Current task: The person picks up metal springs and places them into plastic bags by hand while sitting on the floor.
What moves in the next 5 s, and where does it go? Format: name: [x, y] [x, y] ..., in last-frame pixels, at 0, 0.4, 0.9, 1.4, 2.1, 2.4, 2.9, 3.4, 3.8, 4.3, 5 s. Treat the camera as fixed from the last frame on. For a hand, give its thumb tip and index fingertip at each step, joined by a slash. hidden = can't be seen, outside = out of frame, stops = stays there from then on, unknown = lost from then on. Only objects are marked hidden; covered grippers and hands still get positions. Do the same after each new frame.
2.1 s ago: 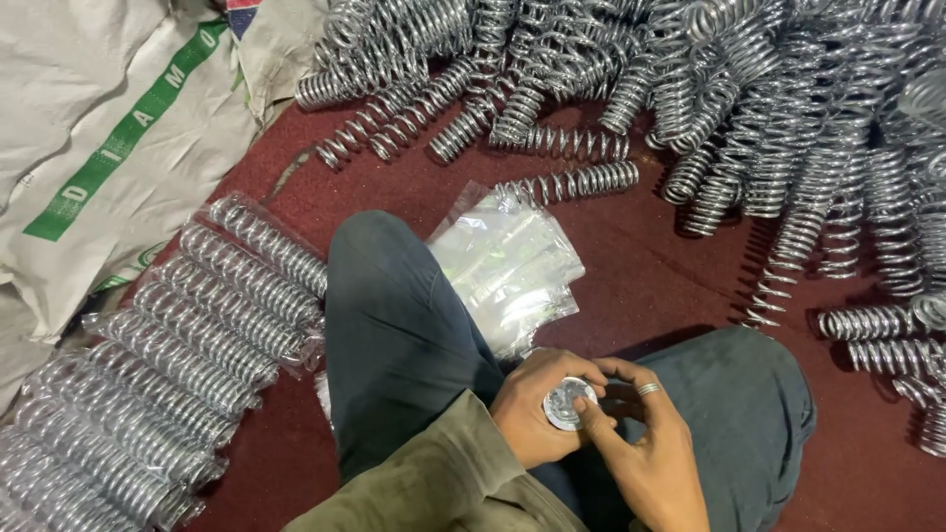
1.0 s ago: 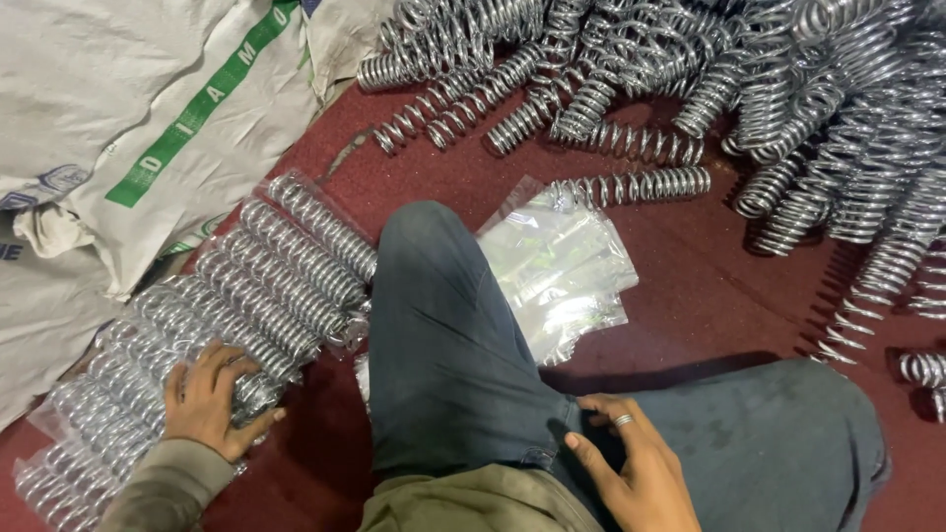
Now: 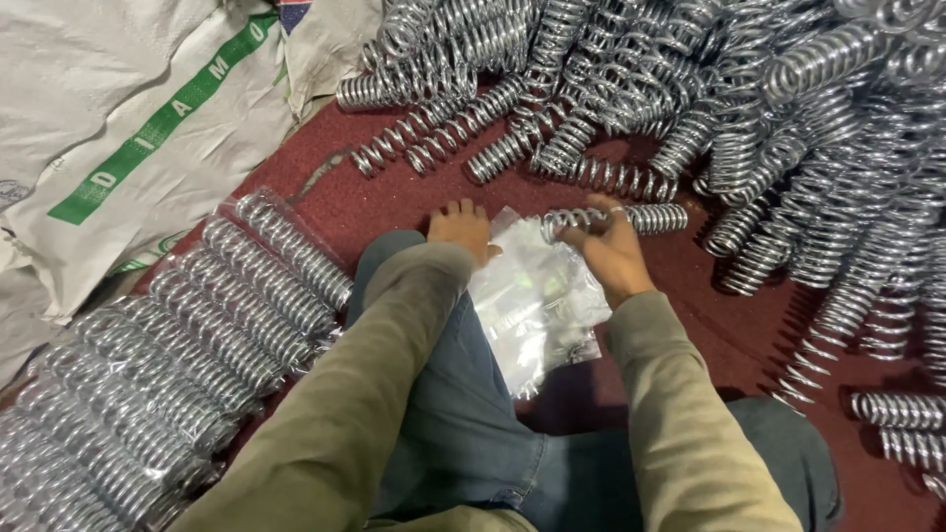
chrome coil spring: [615, 222] [677, 370] [648, 434] [657, 456] [657, 456] [657, 456] [657, 456] [641, 455] [619, 413] [608, 401] [619, 412]
clear plastic bag: hidden hidden [487, 227] outside outside outside [641, 498] [630, 436] [606, 407] [597, 390] [613, 399]
left hand: [496, 247]/[476, 210] [488, 230]/[464, 204] [464, 216]/[457, 213] [593, 509]/[614, 500] [589, 493]/outside [631, 436]/[632, 444] [613, 402]/[620, 396] [605, 426]/[606, 417] [567, 388]/[574, 400] [549, 387]/[551, 377] [595, 425]/[603, 383]
right hand: [558, 234]/[588, 197] [660, 345]/[669, 336] [626, 399]/[648, 386] outside/[734, 527] outside [685, 463]/[682, 478] [676, 399]/[668, 408] [646, 387]/[637, 406] [610, 403]/[609, 379] [602, 391]/[603, 380] [601, 434]/[608, 397]

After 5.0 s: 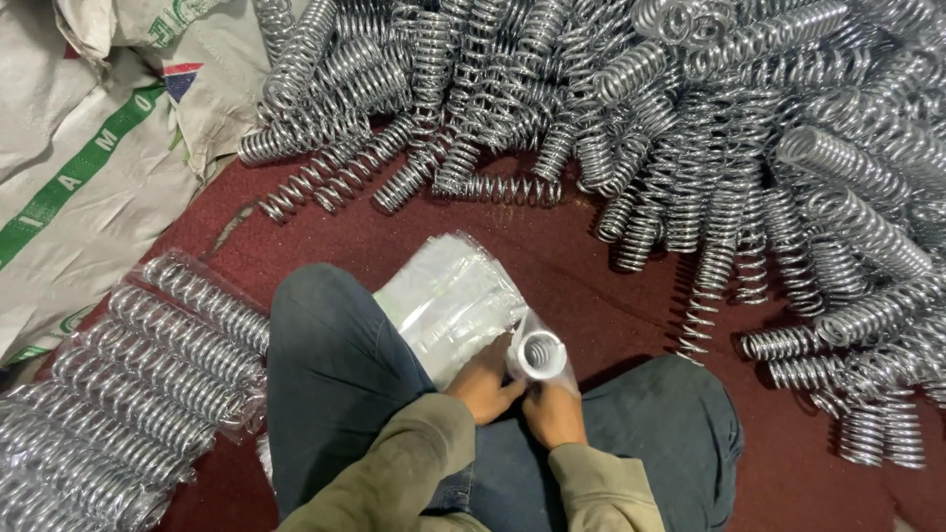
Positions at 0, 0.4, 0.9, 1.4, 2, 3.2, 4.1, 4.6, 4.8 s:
chrome coil spring: [540, 359] [542, 358] [517, 391] [522, 391] [531, 388] [549, 397] [98, 369] [148, 353] [148, 353]
clear plastic bag: [540, 356] [544, 353] [520, 390] [525, 391] [533, 388] [550, 397] [98, 369] [148, 353] [148, 353]
chrome coil spring: [707, 296] [707, 296] [707, 296] [707, 296] [707, 296] [707, 296] [707, 296] [701, 272] [697, 270]
left hand: [525, 379]/[526, 342] [548, 416]/[529, 344] [542, 413]/[547, 391] [560, 415]/[568, 399] [570, 386]/[568, 395] [508, 459]/[494, 409] [151, 381]/[32, 372] [312, 314]/[307, 281] [366, 263]/[361, 253]
right hand: [537, 392]/[538, 358] [535, 401]/[558, 347] [537, 412]/[530, 405] [514, 433]/[543, 398] [536, 412]/[545, 406] [586, 416]/[560, 383] [520, 452]/[517, 404] [662, 309]/[714, 294] [659, 313]/[718, 286]

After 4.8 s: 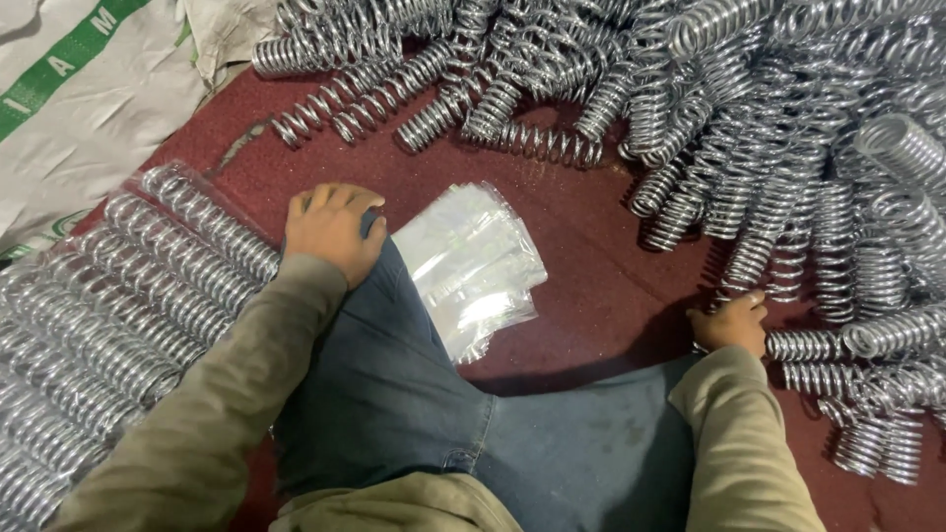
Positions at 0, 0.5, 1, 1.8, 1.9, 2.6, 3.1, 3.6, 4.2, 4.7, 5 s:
chrome coil spring: [743, 273] [661, 281] [611, 286] [543, 334] [550, 329] [581, 340] stops
clear plastic bag: hidden hidden hidden [434, 155] [465, 152] [567, 494] [603, 484] [605, 488] [534, 477] [400, 484] [386, 480]
left hand: [385, 218]/[381, 207] [442, 212]/[423, 179] [448, 209]/[430, 200] [421, 132]/[412, 133] [440, 138]/[437, 140] [553, 420]/[574, 424] [490, 468]/[578, 495] [529, 515]/[583, 458] [574, 416]/[570, 416] [536, 410]/[538, 415] [531, 398]/[529, 410]
right hand: [690, 312]/[760, 293] [600, 313]/[675, 286] [559, 298]/[601, 280] [597, 311]/[582, 306] [595, 313]/[593, 299] [636, 425]/[618, 422] [673, 407]/[658, 410] [703, 406]/[686, 404] [623, 416]/[606, 427] [592, 433]/[585, 442] [551, 454]/[549, 446]

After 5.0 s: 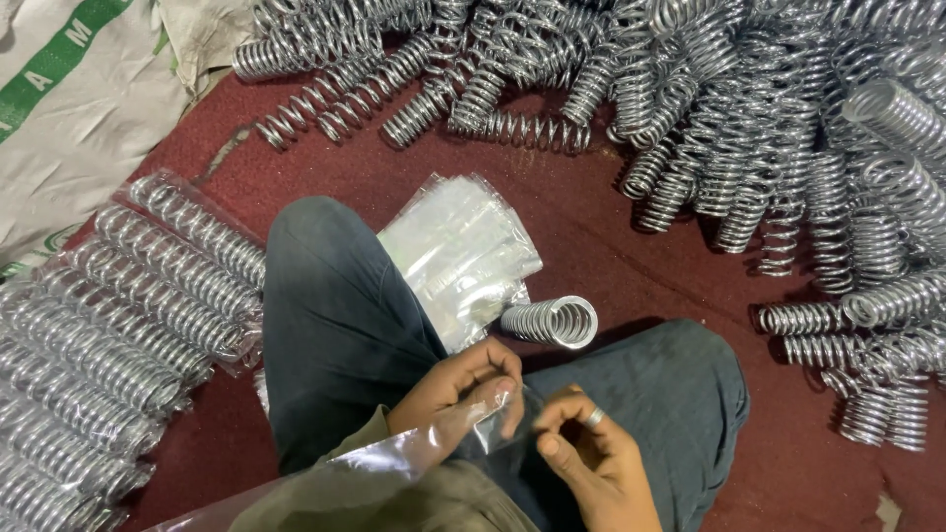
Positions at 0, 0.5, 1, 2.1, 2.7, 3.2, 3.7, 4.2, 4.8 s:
chrome coil spring: [550, 322] [550, 322] [550, 322] [560, 306] [566, 316] [585, 283] [569, 372] [581, 414] [187, 234]
clear plastic bag: [377, 473] [366, 452] [422, 415] [562, 259] [587, 296] [595, 263] [563, 364] [577, 403] [190, 232]
left hand: [516, 383]/[516, 395] [502, 357]/[500, 404] [553, 312]/[555, 319] [521, 283]/[513, 292] [512, 301]/[513, 297] [555, 340]/[533, 288] [582, 359]/[611, 321] [649, 504]/[644, 398] [246, 258]/[159, 218]
right hand: [542, 437]/[540, 430] [544, 424]/[552, 433] [597, 340]/[591, 332] [560, 296]/[570, 286] [565, 309]/[574, 287] [528, 352]/[559, 315] [584, 356]/[562, 351] [623, 414]/[597, 383] [409, 484]/[411, 384]

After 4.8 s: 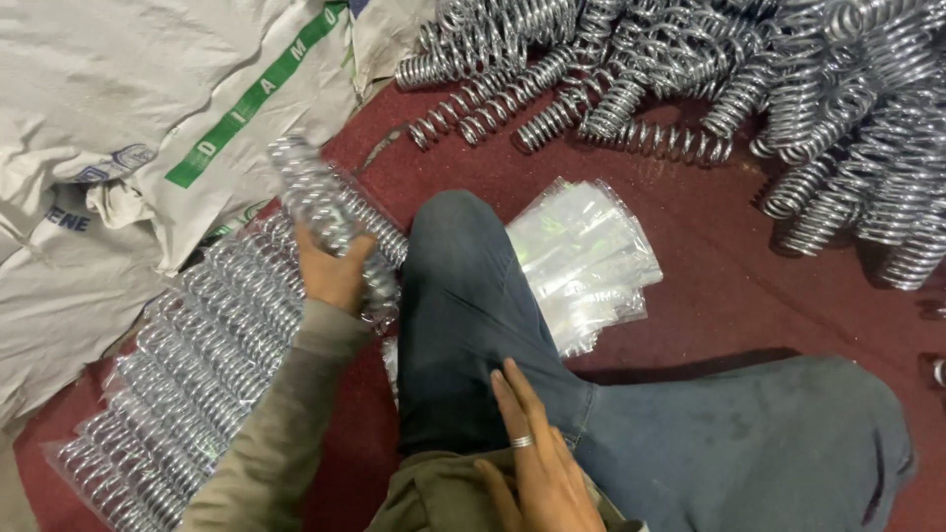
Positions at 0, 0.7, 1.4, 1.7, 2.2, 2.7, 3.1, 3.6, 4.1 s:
chrome coil spring: [328, 214] [331, 260] hidden hidden hidden hidden hidden hidden hidden
clear plastic bag: [328, 214] [331, 260] hidden hidden hidden hidden hidden hidden hidden
chrome coil spring: [665, 142] [665, 142] [665, 142] [665, 142] [599, 151] [673, 245] [655, 284] [677, 273] [677, 273]
clear plastic bag: hidden hidden hidden hidden hidden hidden [527, 172] [617, 289] [660, 419]
bagged metal spring: [367, 225] [360, 232] [295, 321] [252, 323] [275, 299] stops
bagged metal spring: hidden hidden [265, 345] [226, 349] [252, 319] stops
left hand: [367, 240]/[307, 201] [410, 255]/[397, 249] [341, 355]/[335, 336] [303, 351]/[302, 341] [501, 200]/[488, 195] [512, 179]/[517, 180] [502, 166]/[504, 137] [648, 248]/[658, 221] [661, 359]/[656, 359]
right hand: [479, 465]/[493, 372] [542, 449]/[548, 395] [575, 413]/[566, 379] [645, 242]/[642, 216] [623, 216]/[649, 183] [685, 263]/[727, 277] [635, 277]/[687, 272] [687, 267]/[714, 241] [697, 356]/[694, 374]

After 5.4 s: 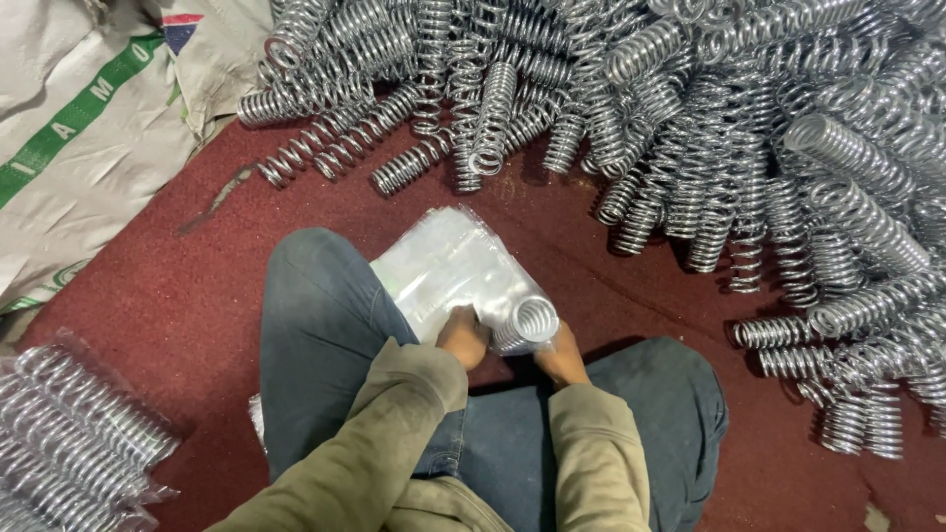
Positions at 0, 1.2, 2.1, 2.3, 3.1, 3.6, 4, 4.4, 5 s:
chrome coil spring: [525, 324] [557, 362] [572, 369] [454, 318] [135, 347] stops
clear plastic bag: [517, 313] [555, 362] [573, 370] [456, 316] [135, 347] stops
chrome coil spring: [494, 118] [494, 118] [494, 118] [494, 118] [494, 118] [500, 96] [549, 236] [543, 312] [557, 313]
left hand: [488, 320]/[489, 317] [551, 395]/[553, 337] [507, 396]/[512, 376] [440, 341]/[448, 298] [246, 301]/[227, 273] [403, 237]/[390, 228] [436, 232]/[418, 219] [403, 211]/[397, 204] [385, 194]/[383, 164]
right hand: [530, 332]/[533, 316] [579, 342]/[569, 327] [613, 417]/[578, 359] [485, 425]/[452, 349] [465, 400]/[445, 362] [494, 156]/[502, 135] [548, 206]/[574, 216] [529, 284]/[556, 289] [606, 348]/[629, 327]

